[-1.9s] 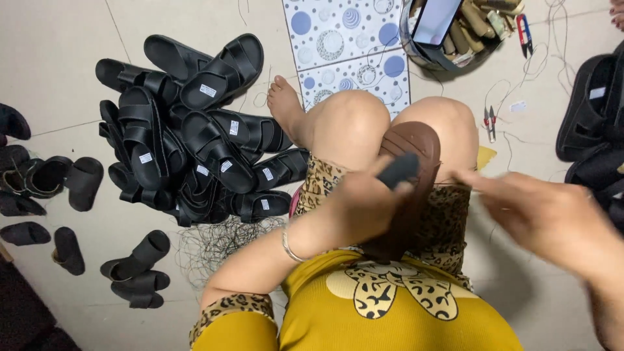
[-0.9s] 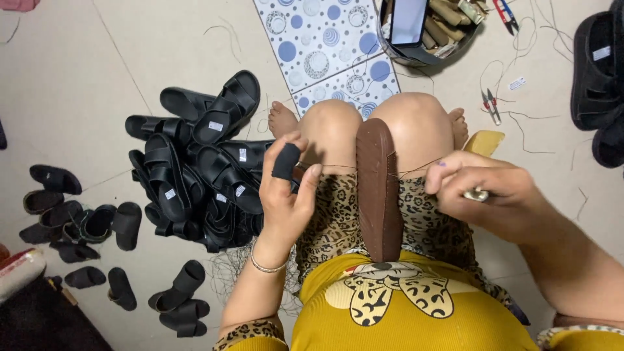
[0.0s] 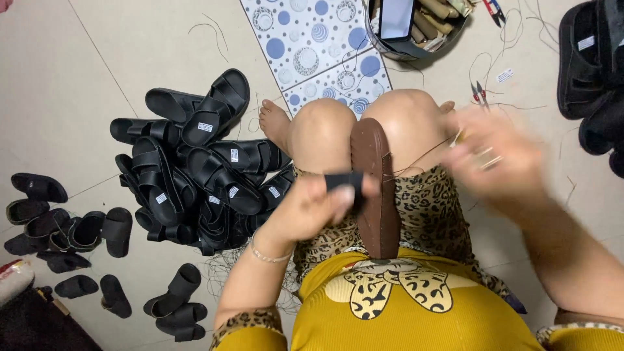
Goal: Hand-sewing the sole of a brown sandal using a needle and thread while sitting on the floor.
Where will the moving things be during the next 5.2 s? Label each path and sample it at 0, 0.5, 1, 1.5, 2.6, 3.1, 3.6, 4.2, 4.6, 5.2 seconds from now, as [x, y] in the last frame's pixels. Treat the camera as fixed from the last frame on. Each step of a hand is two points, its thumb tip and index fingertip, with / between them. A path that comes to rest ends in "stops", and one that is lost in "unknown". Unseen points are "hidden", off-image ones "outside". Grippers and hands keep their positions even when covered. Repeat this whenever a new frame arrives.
brown sandal: [376, 188] [376, 188] [375, 190] [382, 190] [405, 185] [386, 191] [378, 191] stops
wooden-handled sewing awl: [486, 159] [460, 164] [435, 169] hidden [426, 158] [445, 166] [468, 176] [457, 167] hidden hidden
brown sewing thread: [414, 163] [324, 107] [414, 141] [414, 141] [300, 163] [404, 161] [412, 151] [419, 148] [430, 129] [409, 173]
left hand: [352, 193]/[373, 185] [282, 61]/[302, 67] [367, 184]/[350, 115] [378, 191]/[370, 116] [369, 177]/[374, 184] [343, 162]/[334, 128] [342, 170]/[342, 150] [353, 170]/[353, 153] [360, 178]/[356, 183] [323, 41]/[339, 30]
right hand: [454, 157]/[454, 122] [421, 142]/[427, 184] [430, 191]/[400, 171] [432, 186]/[399, 172] [425, 163]/[427, 141] [470, 167]/[459, 166] [436, 198]/[429, 199] [423, 180]/[421, 174] [434, 137]/[425, 132] [424, 192]/[415, 191]

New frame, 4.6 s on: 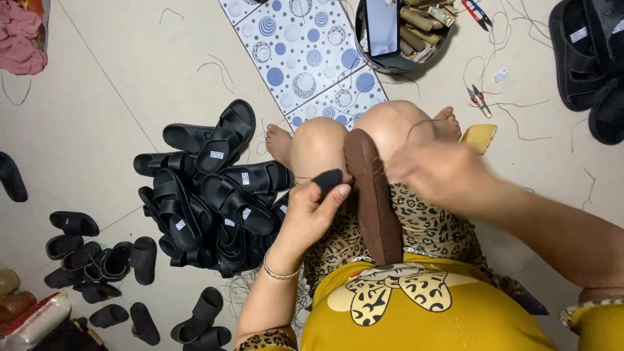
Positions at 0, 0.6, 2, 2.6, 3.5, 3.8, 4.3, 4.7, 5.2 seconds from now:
brown sandal: [374, 197] [374, 197] [367, 194] [355, 200] [367, 196] [371, 194] [371, 194] [371, 194] [366, 194]
wooden-handled sewing awl: hidden hidden [409, 159] [406, 157] [531, 150] [479, 183] [467, 196] [451, 179] [431, 156]
brown sewing thread: [409, 135] [384, 177] [398, 153] [350, 175] [414, 154] [406, 161] [385, 176] [421, 136] [387, 140]
left hand: [350, 186]/[348, 191] [291, 69]/[307, 57] [374, 184]/[352, 130] [334, 186]/[348, 177] [351, 178]/[345, 173] [320, 183]/[312, 195] [223, 184]/[226, 190] [344, 172]/[346, 187] [350, 198]/[326, 212]
right hand: [418, 141]/[409, 137] [409, 194]/[402, 194] [419, 162]/[386, 160] [409, 171]/[402, 134] [494, 165]/[479, 138] [466, 182]/[466, 187] [443, 202]/[434, 199] [476, 101]/[470, 103] [406, 156]/[401, 111]

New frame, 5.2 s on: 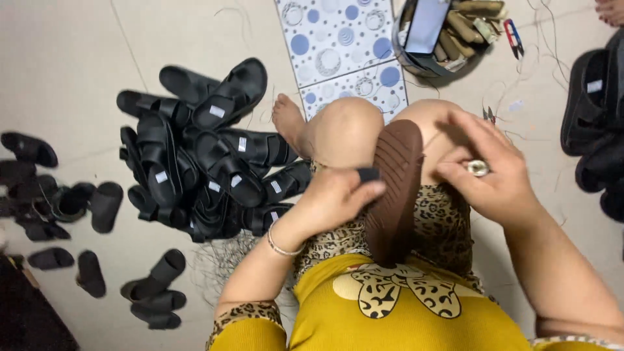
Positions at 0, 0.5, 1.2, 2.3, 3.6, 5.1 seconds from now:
wooden-handled sewing awl: [477, 168] [494, 179] hidden [425, 156] [455, 157] [463, 163]
brown sewing thread: [433, 141] [433, 175] [426, 178] [286, 136] [313, 155] [437, 147]
left hand: [380, 191]/[348, 201] [388, 165]/[349, 161] [366, 156]/[358, 114] [406, 185]/[397, 125] [387, 161]/[384, 178] [391, 145]/[395, 128]
right hand: [448, 162]/[461, 114] [471, 172]/[439, 191] [470, 174]/[444, 149] [455, 167]/[438, 157] [460, 169]/[437, 127] [450, 143]/[446, 143]

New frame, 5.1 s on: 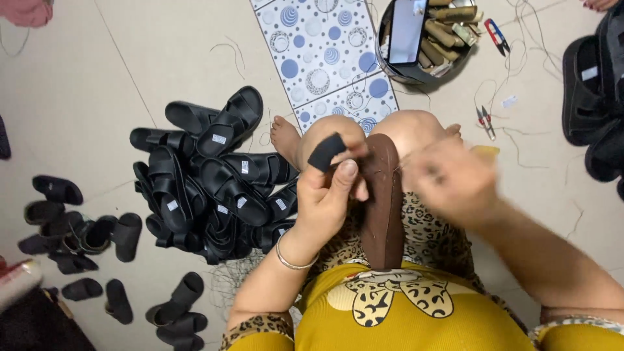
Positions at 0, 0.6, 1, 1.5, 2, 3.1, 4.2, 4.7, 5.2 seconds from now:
wooden-handled sewing awl: [435, 173] [455, 183] [433, 155] [448, 181] [434, 183] hidden [510, 140] hidden hidden
brown sewing thread: [405, 161] [413, 173] [351, 129] [414, 157] [414, 157] [421, 166] [423, 154] [407, 175] [392, 162]
left hand: [354, 166]/[360, 148] [353, 138]/[355, 124] [300, 62]/[318, 66] [350, 162]/[340, 118] [382, 200]/[376, 135] [361, 185]/[359, 163] [368, 203]/[336, 219] [350, 101]/[348, 82] [299, 55]/[317, 61]
right hand: [420, 155]/[416, 155] [425, 183]/[421, 184] [407, 148]/[402, 164] [445, 194]/[411, 177] [448, 203]/[405, 182] [491, 183]/[488, 196] [493, 129]/[480, 130] [422, 192]/[421, 195] [413, 159]/[416, 185]

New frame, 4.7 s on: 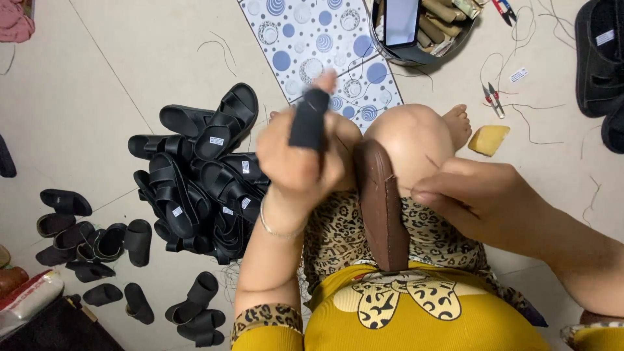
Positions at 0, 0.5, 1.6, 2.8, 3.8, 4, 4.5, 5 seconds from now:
brown sandal: [382, 206] [382, 206] [382, 206] [366, 238] [371, 227] [374, 219] stops
wooden-handled sewing awl: hidden hidden hidden hidden [445, 170] [446, 168] [443, 164] [444, 152]
brown sewing thread: [404, 188] [389, 168] [384, 179] [362, 151] hidden hidden hidden hidden
small red and steel thread snips: [493, 100] [493, 100] [487, 93] [380, 166] [416, 134] [416, 133] [415, 130] [416, 121]
left hand: [335, 114]/[331, 93] [283, 56]/[303, 60] [254, 151]/[251, 148] [333, 202]/[340, 207] [327, 191]/[342, 192] [340, 164]/[350, 167] [343, 154]/[348, 164] [342, 143]/[347, 152]
right hand: [422, 200]/[422, 201] [411, 164]/[416, 191] [493, 104]/[504, 91] [372, 192]/[382, 174] [412, 159]/[419, 135] [412, 155]/[419, 132] [413, 149]/[418, 128] [416, 137]/[421, 119]

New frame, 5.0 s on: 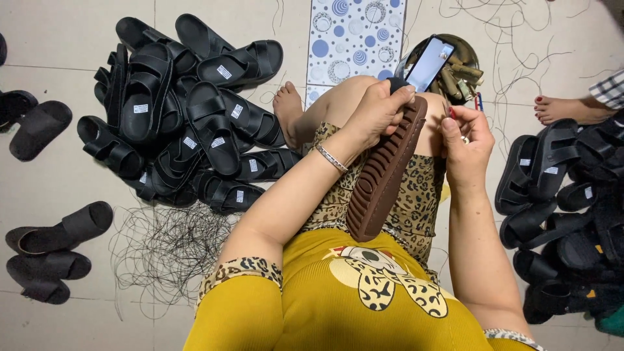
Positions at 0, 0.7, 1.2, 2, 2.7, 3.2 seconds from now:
brown sandal: [387, 169] [391, 172] [393, 170] [335, 138] [393, 104] [613, 58]
wooden-handled sewing awl: [464, 139] [475, 157] [483, 171] [489, 224] [543, 175] [565, 154]
small red and steel thread snips: [450, 112] [447, 128] [488, 123] [527, 183] [432, 165] outside
left hand: [411, 86]/[409, 97] [407, 94]/[410, 106] [375, 112]/[378, 126] [323, 186]/[318, 174] [372, 165]/[363, 129] [366, 162]/[373, 157]
right hand: [453, 117]/[457, 110] [444, 131]/[464, 128] [477, 129]/[477, 134] [502, 194]/[503, 166] [410, 184]/[435, 154] [616, 116]/[603, 122]

